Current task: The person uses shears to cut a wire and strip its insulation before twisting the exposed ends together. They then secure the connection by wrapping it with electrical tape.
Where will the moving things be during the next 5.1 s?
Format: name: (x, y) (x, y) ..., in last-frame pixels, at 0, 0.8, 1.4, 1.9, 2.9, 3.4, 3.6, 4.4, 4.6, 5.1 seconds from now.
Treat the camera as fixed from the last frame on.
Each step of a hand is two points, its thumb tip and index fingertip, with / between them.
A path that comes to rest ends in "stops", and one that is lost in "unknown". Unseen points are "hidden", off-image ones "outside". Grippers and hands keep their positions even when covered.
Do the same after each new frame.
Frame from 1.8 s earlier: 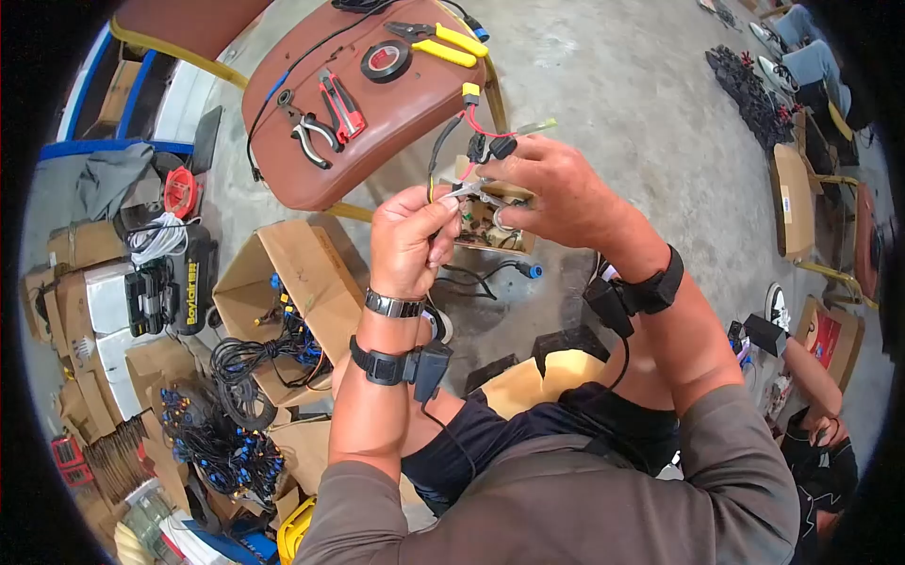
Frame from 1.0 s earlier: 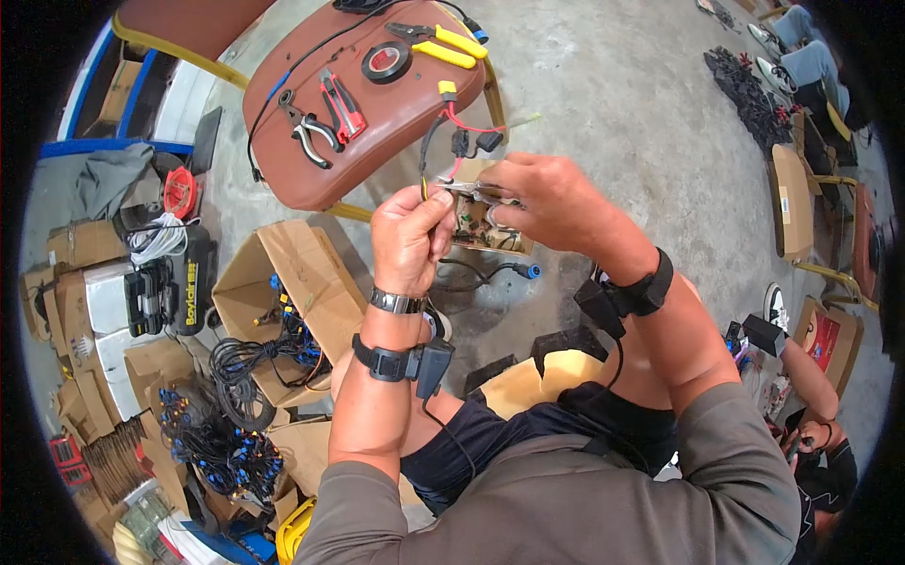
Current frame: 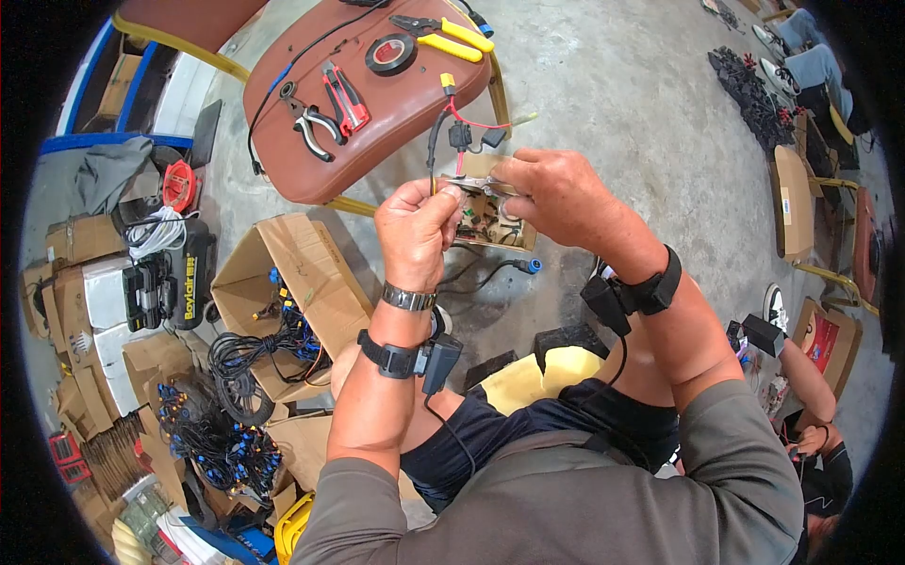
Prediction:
wire harness with yellow connector and fuse holder: (460, 154) (463, 158) (475, 191) (465, 180) (427, 148) (418, 125) (416, 117) (423, 119) stops
small silver scissors: (481, 185) (485, 195) (499, 220) (514, 206) (481, 187) (463, 170) (464, 165) (474, 160) (473, 162) (467, 155)
left hand: (454, 188)/(453, 185) (459, 192)/(455, 190) (465, 222)/(465, 219) (456, 206)/(460, 204) (429, 187)/(435, 163) (423, 162)/(427, 143) (418, 155)/(422, 136) (417, 152)/(415, 143) (416, 155)/(413, 149) (423, 156)/(416, 152)
right hand: (514, 200)/(511, 183) (514, 215)/(518, 195) (519, 242)/(519, 229) (543, 227)/(532, 209) (504, 208)/(496, 188) (484, 197)/(476, 172) (482, 193)/(474, 167) (483, 181)/(483, 158) (480, 184)/(481, 163) (477, 186)/(475, 163)

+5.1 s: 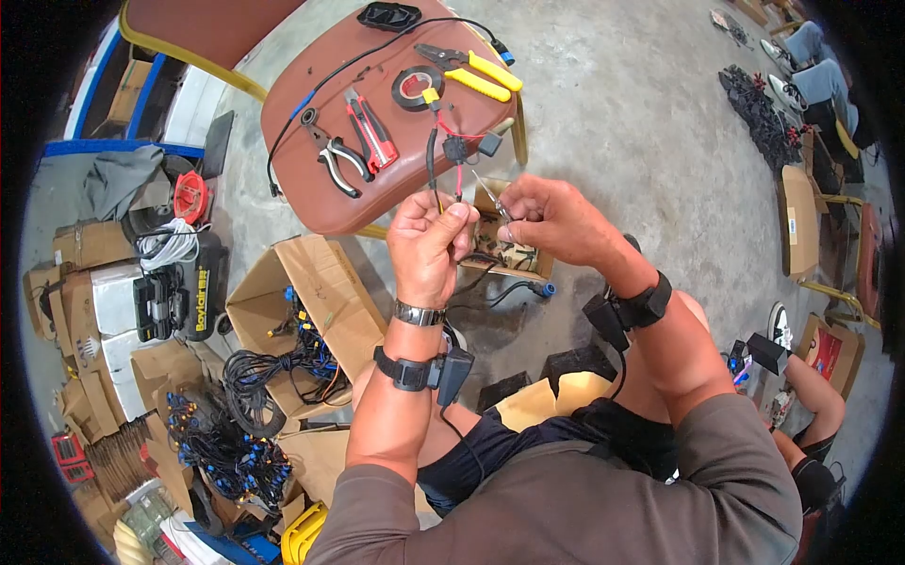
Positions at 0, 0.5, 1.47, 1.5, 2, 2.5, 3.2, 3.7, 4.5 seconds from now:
wire harness with yellow connector and fuse holder: (458, 167) (463, 174) (464, 181) (463, 179) (454, 167) (435, 165) (367, 181) (342, 192) (325, 201)
small silver scissors: (496, 202) (498, 206) (499, 212) (497, 210) (498, 209) (494, 206) (467, 187) (419, 134) (423, 134)
left hand: (456, 205)/(449, 200) (455, 201)/(456, 202) (449, 214)/(454, 204) (451, 213)/(456, 202) (457, 201)/(459, 185) (439, 198)/(443, 181) (383, 204)/(383, 201) (354, 216)/(357, 212) (337, 225)/(343, 224)
right hand: (506, 234)/(504, 209) (508, 235)/(509, 213) (507, 237)/(507, 213) (507, 237)/(507, 213) (505, 235)/(502, 213) (505, 232)/(502, 210) (480, 209)/(484, 195) (429, 141)/(428, 130) (448, 104)/(456, 100)

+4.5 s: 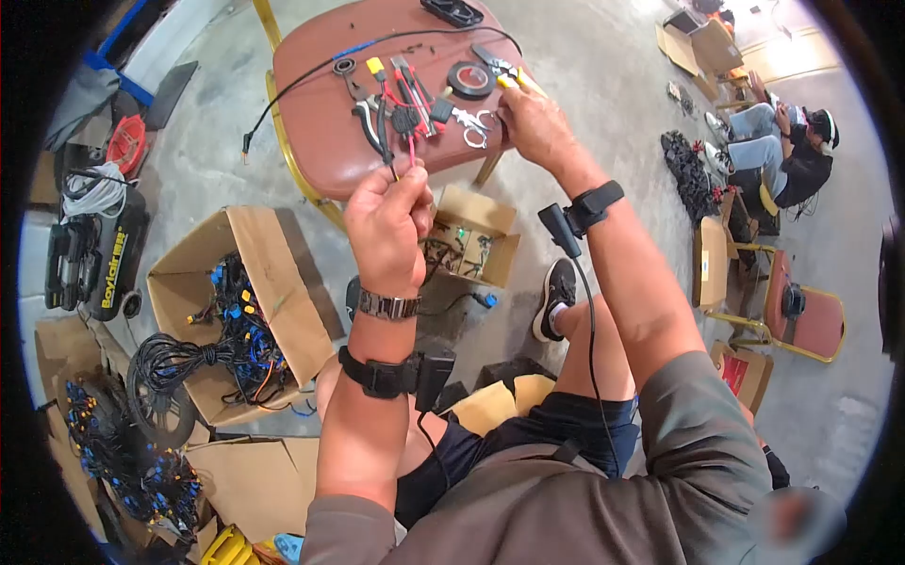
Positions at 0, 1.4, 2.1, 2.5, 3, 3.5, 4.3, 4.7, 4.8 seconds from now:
wire harness with yellow connector and fuse holder: (410, 140) (600, 212) (554, 193) (536, 186) (545, 191) (569, 191) stops
left hand: (416, 169)/(418, 171) (575, 246)/(571, 243) (554, 230)/(548, 231) (544, 227)/(539, 224) (540, 227)/(535, 231) (553, 233)/(551, 228) (568, 244)/(567, 244) (559, 237)/(558, 238) (553, 230)/(552, 230)
right hand: (505, 103)/(509, 103) (602, 222)/(594, 222) (577, 208)/(569, 206) (563, 202)/(554, 188) (561, 209)/(558, 202) (570, 202)/(562, 202) (580, 203)/(557, 179) (577, 202)/(556, 181) (580, 203)/(559, 188)

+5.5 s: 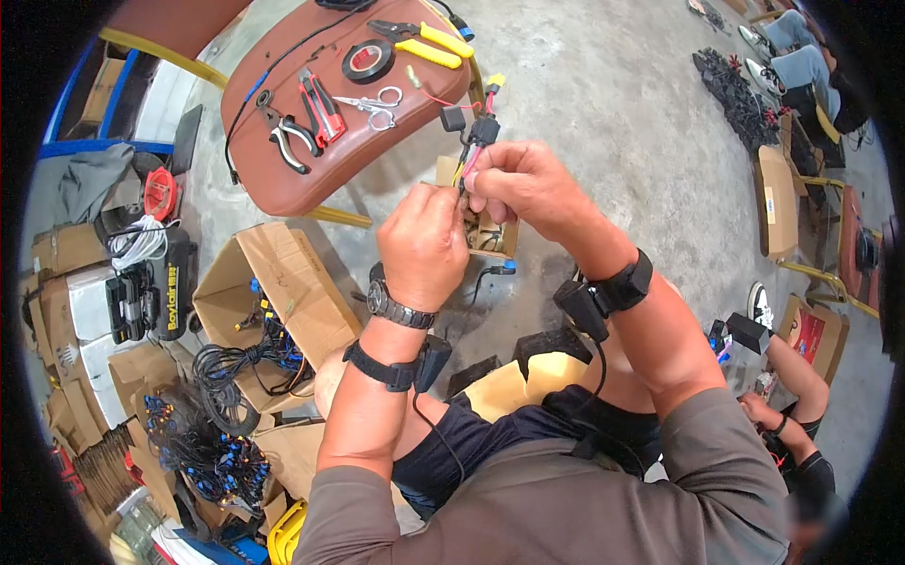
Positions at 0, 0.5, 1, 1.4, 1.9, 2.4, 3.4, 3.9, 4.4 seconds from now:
wire harness with yellow connector and fuse holder: (477, 148) (472, 153) (470, 154) (469, 152) (467, 150) (465, 153) (441, 149) (461, 156) (461, 162)
left hand: (456, 208)/(458, 198) (460, 214)/(460, 209) (468, 209)/(466, 209) (464, 208)/(464, 206) (457, 203)/(454, 202) (468, 211)/(471, 214) (429, 194)/(436, 190) (448, 204)/(453, 196) (456, 208)/(460, 205)

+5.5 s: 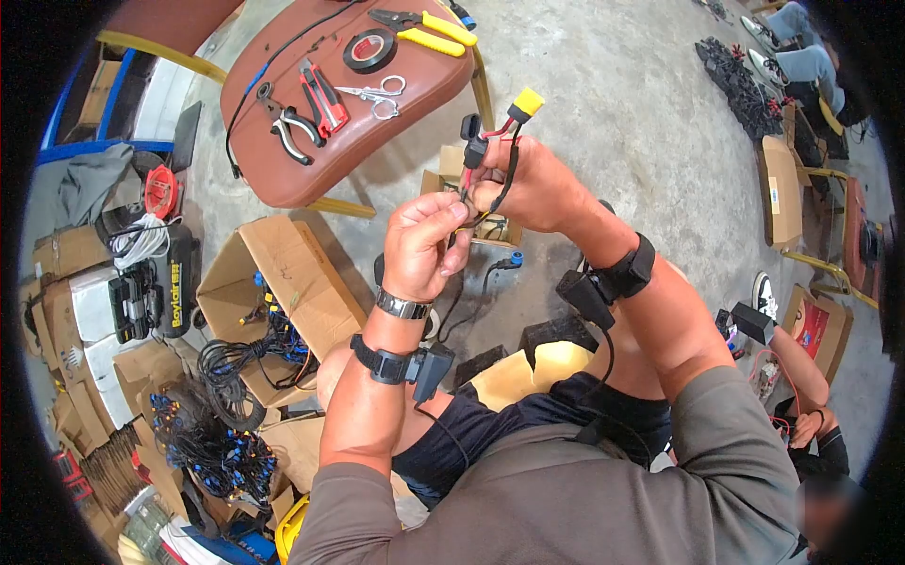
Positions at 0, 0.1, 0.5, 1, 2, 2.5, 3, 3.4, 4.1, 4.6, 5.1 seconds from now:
wire harness with yellow connector and fuse holder: (470, 167) (470, 166) (454, 154) (468, 141) (475, 159) (475, 156) (466, 157) (441, 147) (453, 151) (434, 145) (447, 142)
left hand: (456, 205)/(463, 212) (452, 204)/(462, 212) (438, 199)/(451, 204) (476, 207)/(466, 186) (449, 208)/(454, 190) (458, 202)/(462, 193) (450, 196)/(460, 199) (437, 189)/(445, 186) (450, 193)/(450, 192) (428, 191)/(431, 184) (451, 198)/(454, 178)
right hand: (471, 196)/(478, 188) (476, 194)/(480, 187) (473, 186)/(466, 192) (467, 173)/(471, 178) (463, 189)/(465, 199) (473, 192)/(469, 199) (468, 195)/(469, 210) (458, 193)/(456, 202) (468, 189)/(469, 197) (466, 201)/(466, 199) (455, 169)/(445, 176)

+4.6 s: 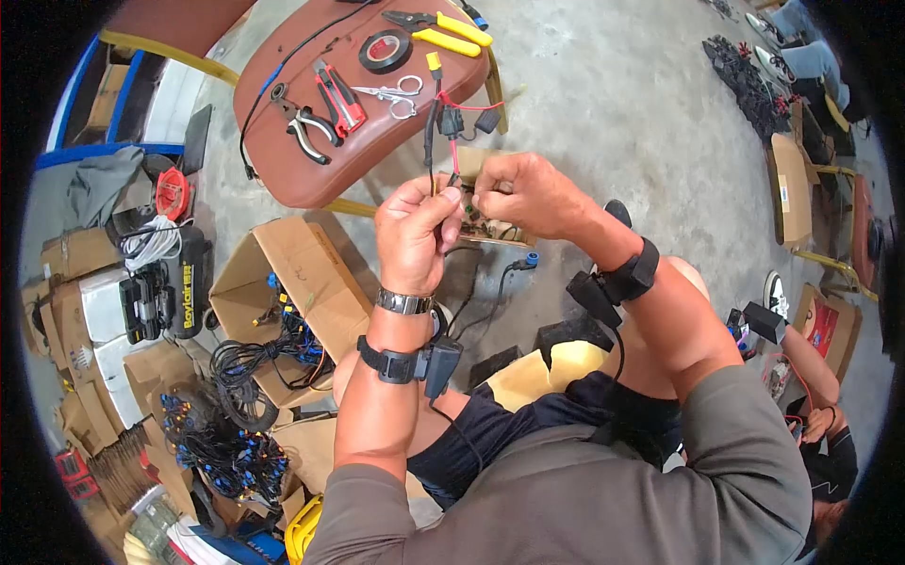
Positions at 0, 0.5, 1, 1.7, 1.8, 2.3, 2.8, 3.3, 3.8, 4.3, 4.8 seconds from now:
wire harness with yellow connector and fuse holder: (454, 144) (466, 141) (470, 125) (463, 132) (464, 132) (452, 180) (441, 228) (427, 242) (408, 238) (414, 214) (433, 156)
left hand: (448, 189)/(452, 183) (472, 196)/(474, 176) (476, 193)/(484, 190) (479, 195)/(482, 191) (477, 195)/(481, 191) (436, 162)/(415, 164) (415, 164)/(421, 156) (394, 158)/(399, 163) (365, 160)/(373, 171) (381, 165)/(385, 150) (445, 188)/(440, 179)
right hand: (486, 199)/(485, 198) (475, 167)/(465, 174) (502, 137)/(485, 135) (502, 139)/(498, 137) (501, 139)/(497, 138) (484, 174)/(478, 172) (468, 218)/(462, 215) (448, 244)/(444, 243) (441, 243)/(450, 253) (458, 215)/(461, 227) (445, 194)/(445, 195)

